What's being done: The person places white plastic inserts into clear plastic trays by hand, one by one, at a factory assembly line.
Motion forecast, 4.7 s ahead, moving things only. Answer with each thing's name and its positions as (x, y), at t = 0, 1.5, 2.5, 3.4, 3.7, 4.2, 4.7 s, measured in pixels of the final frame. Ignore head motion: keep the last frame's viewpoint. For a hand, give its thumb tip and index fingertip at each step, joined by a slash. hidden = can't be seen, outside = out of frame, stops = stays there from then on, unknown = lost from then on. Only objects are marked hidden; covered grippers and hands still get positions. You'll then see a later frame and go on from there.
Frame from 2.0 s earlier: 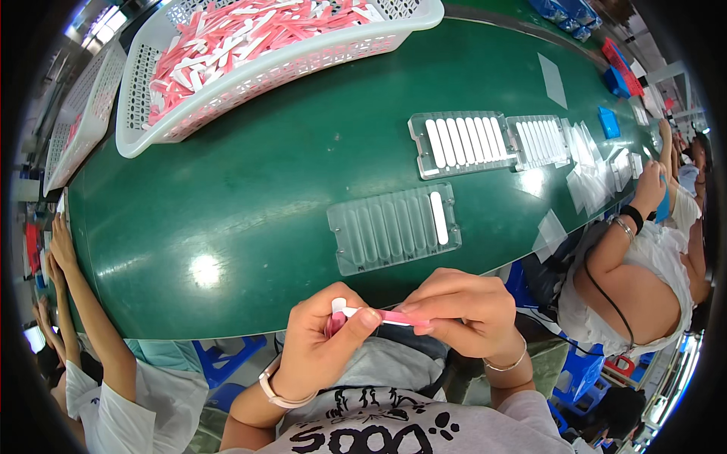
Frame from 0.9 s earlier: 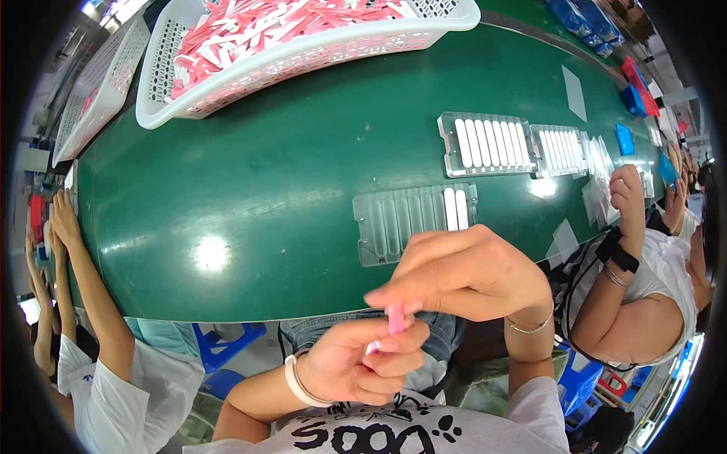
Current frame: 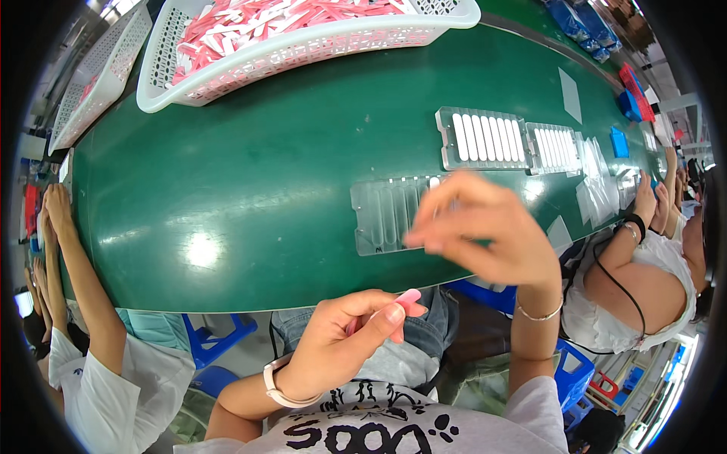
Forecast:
handful of pink and white inserts: (361, 323) (344, 317) (333, 311) hidden hidden hidden (351, 322)
pink and white plastic insert: (435, 197) (435, 197) (435, 197) (438, 212) stops
pink and white plastic insert: hidden (397, 281) (422, 212) (414, 216) stops
left hand: (397, 307)/(420, 298) (378, 297)/(395, 288) (373, 292)/(380, 291) (409, 293)/(396, 287) (402, 284)/(385, 285) (397, 300)/(380, 301) (375, 307)/(360, 312)
right hand: (433, 244)/(425, 227) (417, 271)/(418, 272) (445, 239)/(448, 236) (441, 245)/(450, 233) (451, 239)/(461, 227) (432, 250)/(426, 221) (436, 239)/(435, 214)

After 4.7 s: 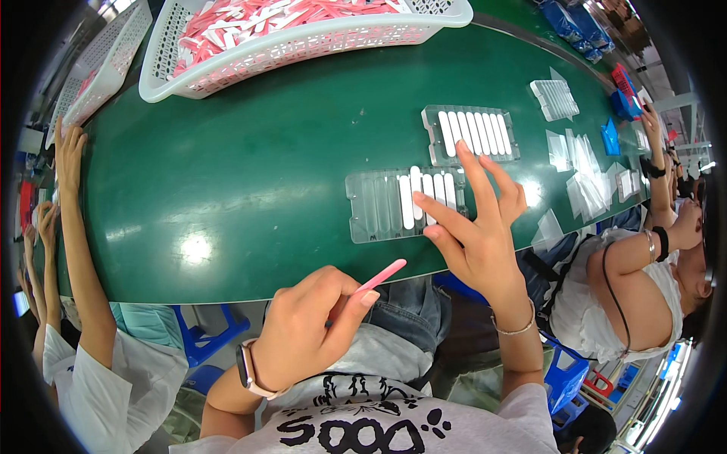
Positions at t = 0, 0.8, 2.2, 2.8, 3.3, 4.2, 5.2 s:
handful of pink and white inserts: (343, 309) (334, 314) (327, 310) (333, 321) (314, 289) (348, 324) (308, 282)
pink and white plastic insert: hidden hidden (342, 303) (377, 251) (406, 181) (380, 204) (380, 204)
pink and white plastic insert: hidden hidden (328, 310) hidden hidden (349, 313) (398, 203)
left hand: (367, 294)/(353, 299) (364, 297)/(349, 309) (275, 231)/(358, 222) (339, 259)/(363, 285) (290, 237)/(341, 273) (368, 324)/(355, 233) (343, 280)/(348, 248)
right hand: (426, 229)/(424, 204) (417, 237)/(426, 209) (400, 184)/(410, 160) (386, 265)/(394, 255) (417, 185)/(402, 177) (367, 319)/(357, 297) (402, 250)/(408, 227)

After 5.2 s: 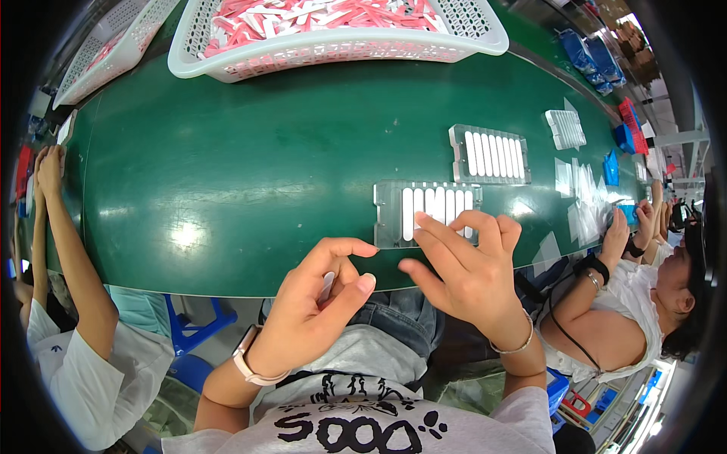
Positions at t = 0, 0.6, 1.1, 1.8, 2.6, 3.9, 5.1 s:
clear plastic slotted tray: (428, 215) (428, 215) (428, 215) (428, 215) (421, 222) (442, 150) (442, 150)
clear plastic slotted tray: (566, 129) (566, 129) (566, 129) (566, 129) (556, 125) (369, 243) (385, 227)
handful of pink and white inserts: (329, 284) (323, 286) (327, 276) (329, 265) hidden hidden hidden
pink and white plastic insert: (419, 213) (455, 230) (411, 238) (395, 206) (388, 222) hidden hidden
pink and white plastic insert: hidden hidden hidden hidden hidden (302, 179) (471, 168)
left hand: (365, 284)/(371, 253) (363, 280)/(366, 254) (366, 268)/(371, 243) (367, 254)/(370, 233) (399, 262)/(373, 183) (253, 104)/(345, 117) (450, 131)/(454, 154)
right hand: (418, 259)/(427, 237) (463, 246)/(469, 229) (441, 235)/(431, 224) (388, 253)/(403, 227) (555, 145)/(546, 105) (343, 261)/(359, 220) (475, 200)/(481, 182)

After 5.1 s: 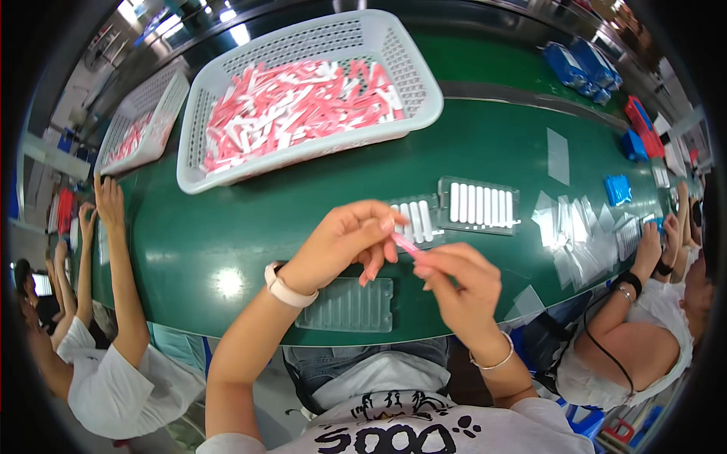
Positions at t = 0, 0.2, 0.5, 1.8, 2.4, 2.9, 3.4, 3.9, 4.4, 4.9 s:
handful of pink and white inserts: hidden hidden hidden (304, 106) (251, 85) (232, 70) (278, 275) (291, 287) (304, 294) (292, 312)
pink and white plastic insert: (407, 245) (384, 288) (368, 297) (364, 302) (367, 297) (366, 295) (358, 290) stops
pink and white plastic insert: hidden hidden hidden hidden hidden hidden (307, 334) (325, 333) (339, 315) (352, 300)
left hand: (384, 214)/(397, 231) (341, 193)/(359, 201) (315, 185)/(329, 185) (297, 104)/(288, 104) (257, 52)/(262, 70) (230, 40)/(236, 64) (276, 254)/(303, 287) (293, 268)/(310, 290) (312, 283)/(326, 310) (286, 292)/(318, 315)
right hand: (416, 272)/(416, 257) (393, 281)/(390, 272) (368, 287)/(364, 277) (364, 306)/(363, 288) (366, 296)/(365, 282) (366, 290)/(365, 277) (318, 332)/(300, 310) (340, 338)/(327, 322) (343, 340)/(326, 331) (364, 294)/(353, 268)

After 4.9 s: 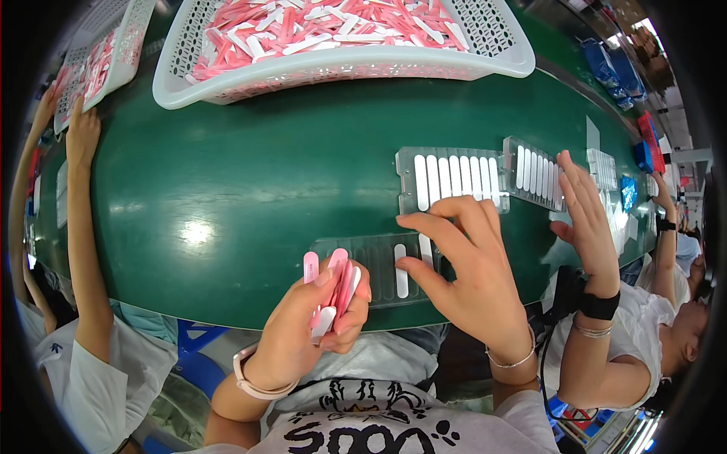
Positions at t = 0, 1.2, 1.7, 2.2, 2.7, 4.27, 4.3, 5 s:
handful of pink and white inserts: (332, 292) (352, 293) (373, 321) (339, 303) (340, 301) (336, 307) (334, 308) (322, 304)
pink and white plastic insert: hidden hidden (399, 307) (387, 285) (400, 274) stops
pink and white plastic insert: hidden hidden hidden hidden hidden (383, 297) (379, 298) (374, 271)
left hand: (327, 263)/(367, 295) (363, 280)/(386, 293) (388, 313)/(406, 321) (348, 291)/(366, 315) (352, 293)/(373, 308) (349, 300)/(360, 299) (346, 299)/(360, 298) (343, 301)/(347, 310)
right hand: (415, 263)/(413, 230) (412, 319)/(411, 280) (412, 299)/(416, 287) (423, 307)/(429, 316) (414, 310)/(416, 296) (396, 293)/(396, 274) (390, 295)/(392, 279) (380, 309)/(387, 287)

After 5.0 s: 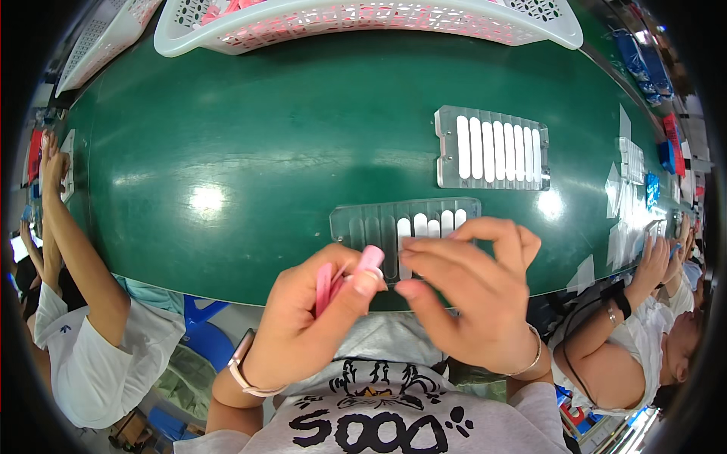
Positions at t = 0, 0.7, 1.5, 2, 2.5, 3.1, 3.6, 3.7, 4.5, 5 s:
handful of pink and white inserts: (344, 280) (298, 290) (320, 303) (292, 302) (334, 315) (344, 324) (351, 329) (352, 324) (352, 329) (364, 326)
pink and white plastic insert: hidden hidden (356, 300) (389, 249) (374, 249) (357, 249) stops
pink and white plastic insert: hidden (289, 269) (309, 279) (278, 273) (328, 295) (376, 243) (372, 264) (371, 264) (379, 245) (373, 245)
left hand: (370, 278)/(373, 289) (265, 214)/(298, 309) (331, 292)/(355, 320) (294, 284)/(301, 322) (349, 330)/(342, 340) (298, 287)/(309, 305) (354, 309)/(327, 313) (353, 305)/(324, 311) (348, 301)/(308, 315) (358, 304)/(320, 314)
right hand: (409, 289)/(420, 263) (407, 303)/(402, 284) (389, 284)/(380, 273) (408, 237)/(402, 231) (362, 275)/(352, 255) (374, 300)/(374, 282) (397, 306)/(394, 292) (395, 307)/(393, 296) (390, 296)/(388, 269) (400, 313)/(403, 271)

